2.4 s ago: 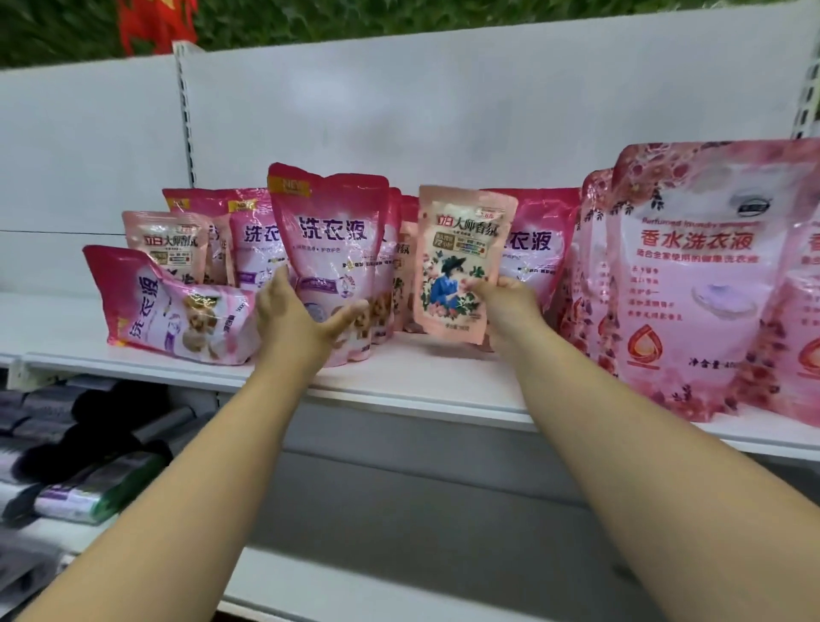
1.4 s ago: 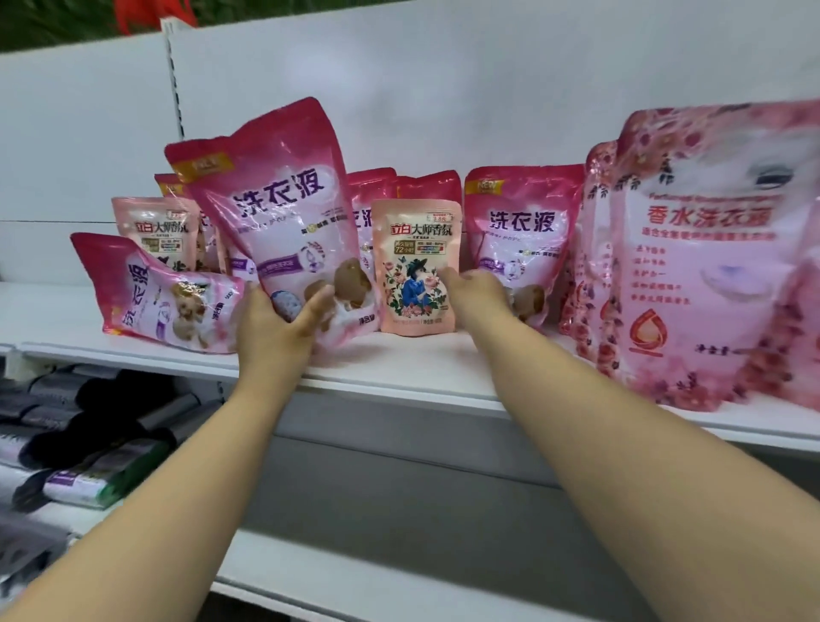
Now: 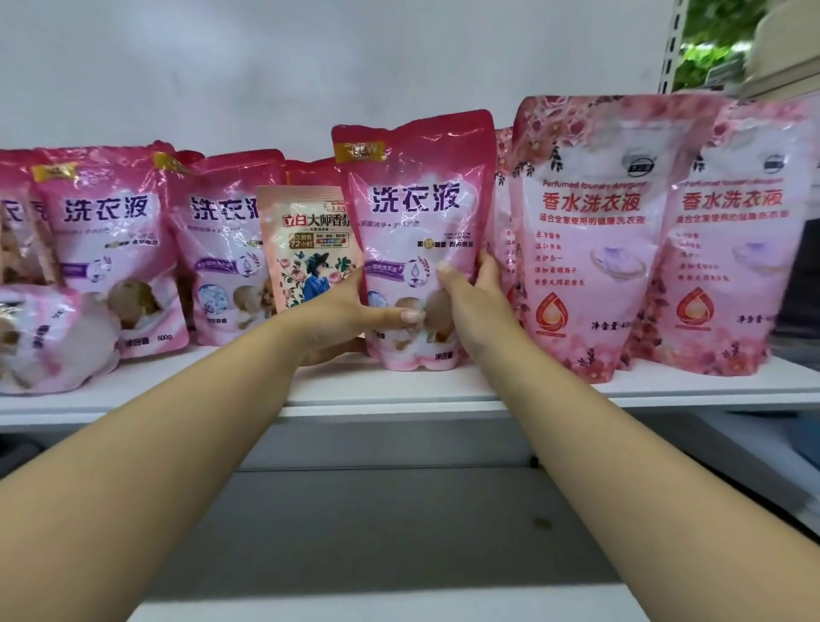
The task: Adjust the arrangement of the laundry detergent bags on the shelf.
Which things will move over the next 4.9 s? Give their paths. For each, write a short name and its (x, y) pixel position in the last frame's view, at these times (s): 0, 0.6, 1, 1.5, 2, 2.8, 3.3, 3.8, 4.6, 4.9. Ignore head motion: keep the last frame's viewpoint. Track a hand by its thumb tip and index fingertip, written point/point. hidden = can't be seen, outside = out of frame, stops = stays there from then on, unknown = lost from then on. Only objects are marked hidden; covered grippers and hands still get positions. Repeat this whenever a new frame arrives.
large pink detergent bag: (416, 244) (424, 246) (428, 246) (434, 246) (435, 245) (450, 246) (451, 245) (431, 247) (429, 257) (429, 257)
small peach detergent pouch: (307, 257) (307, 257) (314, 262) (320, 263) (236, 278) (233, 267) stops
large pink detergent bag: (425, 240) (425, 240) (425, 240) (425, 240) (425, 240) (430, 245) (411, 246) (365, 245) stops
left hand: (424, 321)/(412, 274) (365, 260)/(358, 248) (315, 263)/(280, 274) (302, 270)/(284, 287) (238, 284)/(208, 300) (403, 261)/(388, 271) (407, 274)/(399, 271) (419, 283)/(412, 281) (269, 524)/(261, 471) outside
right hand: (445, 255)/(464, 238) (445, 257)/(459, 259) (446, 259)/(461, 262) (453, 260)/(470, 265) (455, 258)/(465, 265) (473, 269)/(469, 304) (476, 271)/(477, 313) (468, 266)/(450, 305) (357, 519)/(370, 445) outside

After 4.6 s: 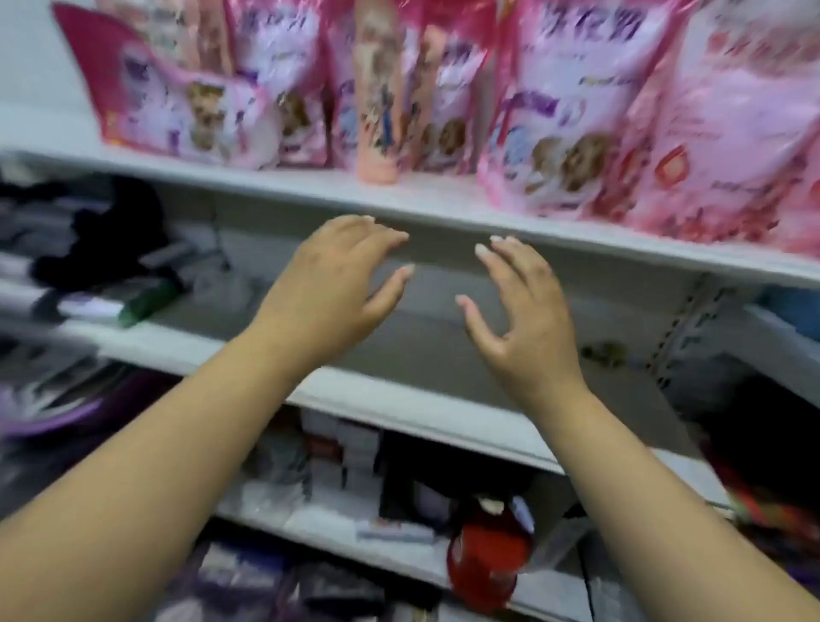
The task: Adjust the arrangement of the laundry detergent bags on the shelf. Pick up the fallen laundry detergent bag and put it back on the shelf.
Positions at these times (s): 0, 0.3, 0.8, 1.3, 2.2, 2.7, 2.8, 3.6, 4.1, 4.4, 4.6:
small peach detergent pouch: hidden outside outside outside outside outside outside outside outside (143, 278) (232, 192)
left hand: (408, 267)/(396, 244) (212, 604)/(185, 603) outside outside outside outside outside outside outside/(25, 254) (146, 125)/(191, 168) (201, 107)/(256, 150)
right hand: (465, 287)/(481, 245) (334, 542)/(347, 496) outside outside outside outside outside outside (48, 242)/(2, 262) (148, 172)/(154, 174) (230, 87)/(246, 107)

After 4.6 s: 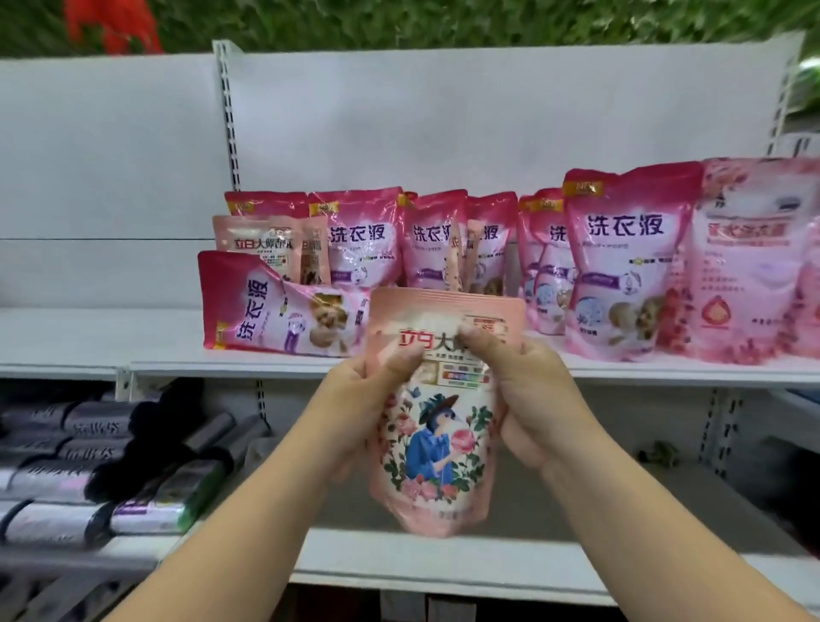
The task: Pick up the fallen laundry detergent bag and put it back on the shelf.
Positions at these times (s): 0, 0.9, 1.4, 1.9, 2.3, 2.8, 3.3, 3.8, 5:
small peach detergent pouch: (455, 257) (405, 257) (242, 309) (136, 276) (223, 267) (268, 286) (260, 286) (254, 289) (254, 289)
small peach detergent pouch: (442, 408) (301, 316) (161, 273) (53, 253) (154, 241) (197, 270) (189, 277) (195, 289) (195, 289)
large pink detergent bag: (282, 308) (282, 308) (280, 309) (279, 310) (400, 268) (390, 267) (393, 266) (416, 269) (364, 261)
left hand: (430, 352)/(435, 364) (282, 267)/(289, 284) (217, 282)/(210, 281) (101, 248)/(91, 252) (192, 241)/(191, 250) (243, 288)/(200, 272) (253, 295)/(170, 268) (429, 299)/(396, 280) (394, 289)/(341, 275)
right hand: (450, 334)/(441, 339) (416, 236)/(410, 244) (265, 268)/(284, 253) (291, 293)/(320, 313) (425, 270)/(420, 288) (407, 263)/(415, 285) (414, 267)/(409, 295) (437, 271)/(438, 291) (426, 232)/(438, 249)

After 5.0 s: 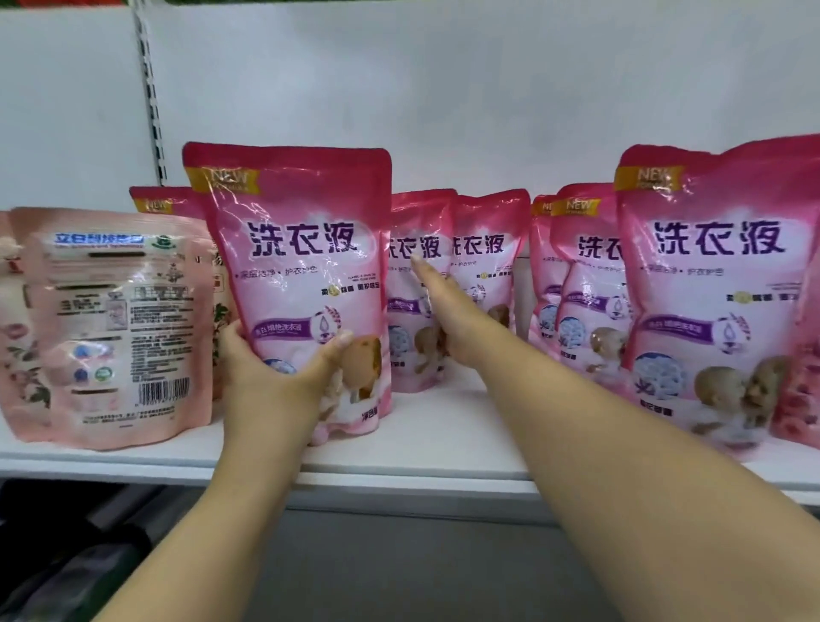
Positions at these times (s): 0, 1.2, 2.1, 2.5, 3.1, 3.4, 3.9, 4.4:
large pink detergent bag: (301, 289) (431, 290) (472, 283) (484, 280) (480, 283) (479, 283) (433, 274) (433, 274)
large pink detergent bag: (416, 289) (416, 289) (416, 289) (416, 289) (370, 290) (371, 297) (375, 301) (494, 296)
left hand: (349, 333)/(273, 308) (452, 318)/(380, 298) (472, 284)/(423, 284) (464, 279)/(453, 299) (383, 284)/(338, 287) (383, 290)/(359, 297) (374, 306)/(348, 277) (495, 303)/(476, 288)
right hand: (404, 244)/(425, 266) (454, 263)/(441, 282) (503, 255)/(501, 278) (510, 255)/(512, 287) (511, 256)/(515, 294) (500, 266)/(507, 292) (396, 304)/(399, 321) (512, 303)/(509, 312)

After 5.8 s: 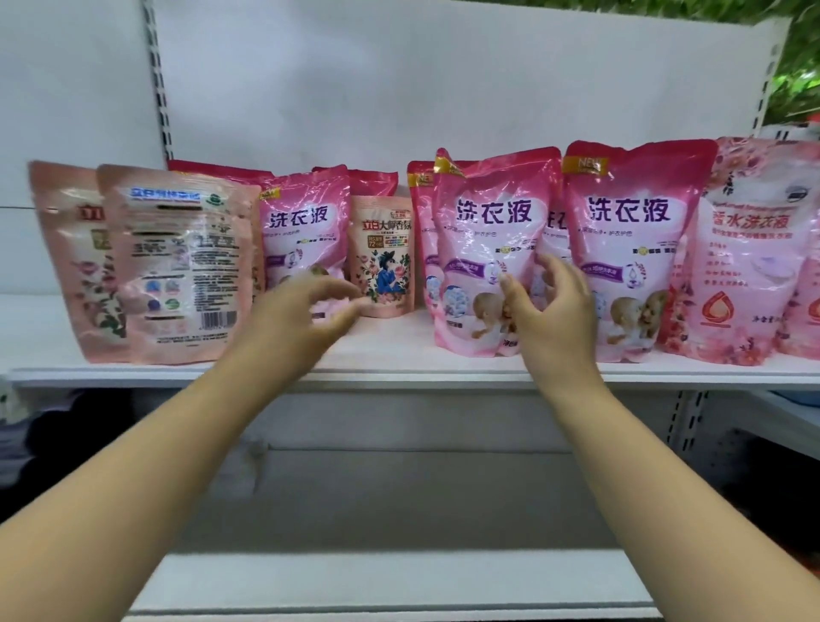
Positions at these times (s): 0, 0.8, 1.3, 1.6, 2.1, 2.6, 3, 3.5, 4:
small peach detergent pouch: (179, 265) (182, 274) (187, 278) (181, 277) (185, 278) (171, 275) (171, 265) (131, 249) (149, 244)
small peach detergent pouch: (77, 263) (83, 228) (94, 227) (87, 226) (87, 229) (76, 224) (94, 223) (110, 224) (123, 225)
large pink detergent bag: (493, 253) (475, 251) stops
small peach detergent pouch: (382, 257) (382, 257) (382, 256) (388, 258) (379, 260) (357, 189) (275, 263) (211, 269) (224, 271)
large pink detergent bag: (305, 237) (305, 237) (305, 237) (305, 237) (305, 237) (305, 237) (305, 237) (305, 237) (318, 258)
left hand: (370, 298)/(362, 288) (176, 268)/(119, 252) (182, 266)/(134, 251) (177, 270)/(142, 256) (175, 271)/(152, 255) (163, 269)/(132, 256) (134, 230)/(128, 245) (200, 288)/(156, 244) (205, 283)/(141, 243)
right hand: (502, 266)/(531, 242) (309, 248)/(323, 263) (376, 230)/(384, 252) (367, 230)/(407, 258) (373, 236)/(383, 250) (348, 160)/(343, 161) (275, 221)/(271, 230) (229, 220)/(228, 248) (299, 244)/(331, 259)

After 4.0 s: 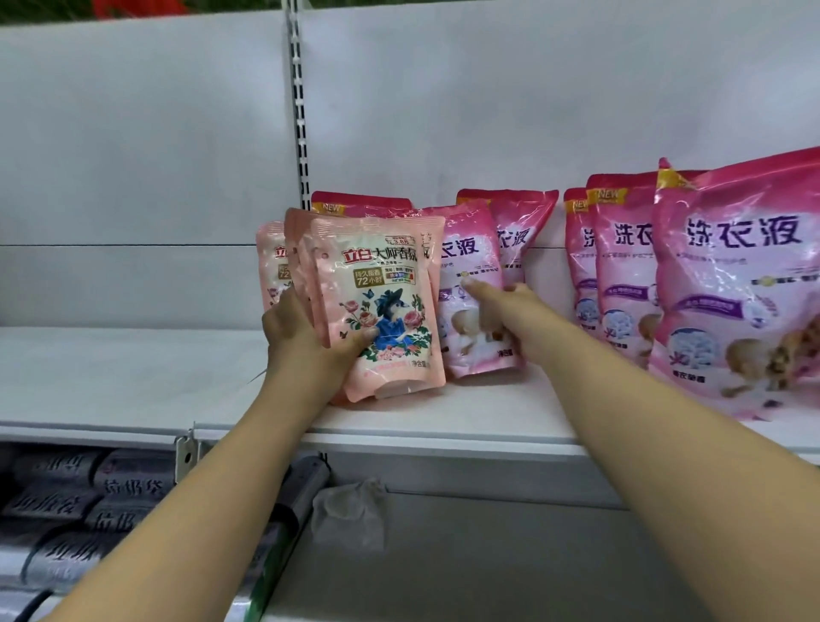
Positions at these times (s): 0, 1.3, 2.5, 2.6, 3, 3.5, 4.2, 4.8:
small peach detergent pouch: (311, 282) (299, 282) (344, 341) (345, 347) (321, 347) (326, 350) (258, 323) (265, 322)
small peach detergent pouch: (295, 263) (287, 270) (296, 310) (299, 322) (289, 314) (295, 317) (237, 249) (241, 244)
small peach detergent pouch: (381, 308) (372, 308) (389, 312) (387, 312) (384, 318) (390, 310) (319, 307) (328, 297)
large pink detergent bag: (471, 290) (565, 264) stops
large pink detergent bag: hidden (464, 325) hidden hidden hidden hidden (438, 324) (428, 273)
bunch of small peach detergent pouches: (274, 263) (274, 263) (419, 244) (421, 242) (430, 238) (431, 231) (400, 308) (401, 304)
left hand: (373, 324)/(305, 281) (361, 318)/(293, 284) (301, 238)/(323, 251) (342, 259)/(328, 249) (340, 262)/(336, 263) (354, 249)/(354, 255) (285, 247)/(281, 253) (281, 247)/(278, 251)
right hand: (459, 276)/(483, 290) (485, 255)/(518, 241) (391, 275)/(392, 268) (384, 274)/(386, 270) (380, 272)/(382, 267) (382, 244)/(390, 253) (398, 248)/(397, 269) (446, 238)/(459, 270)

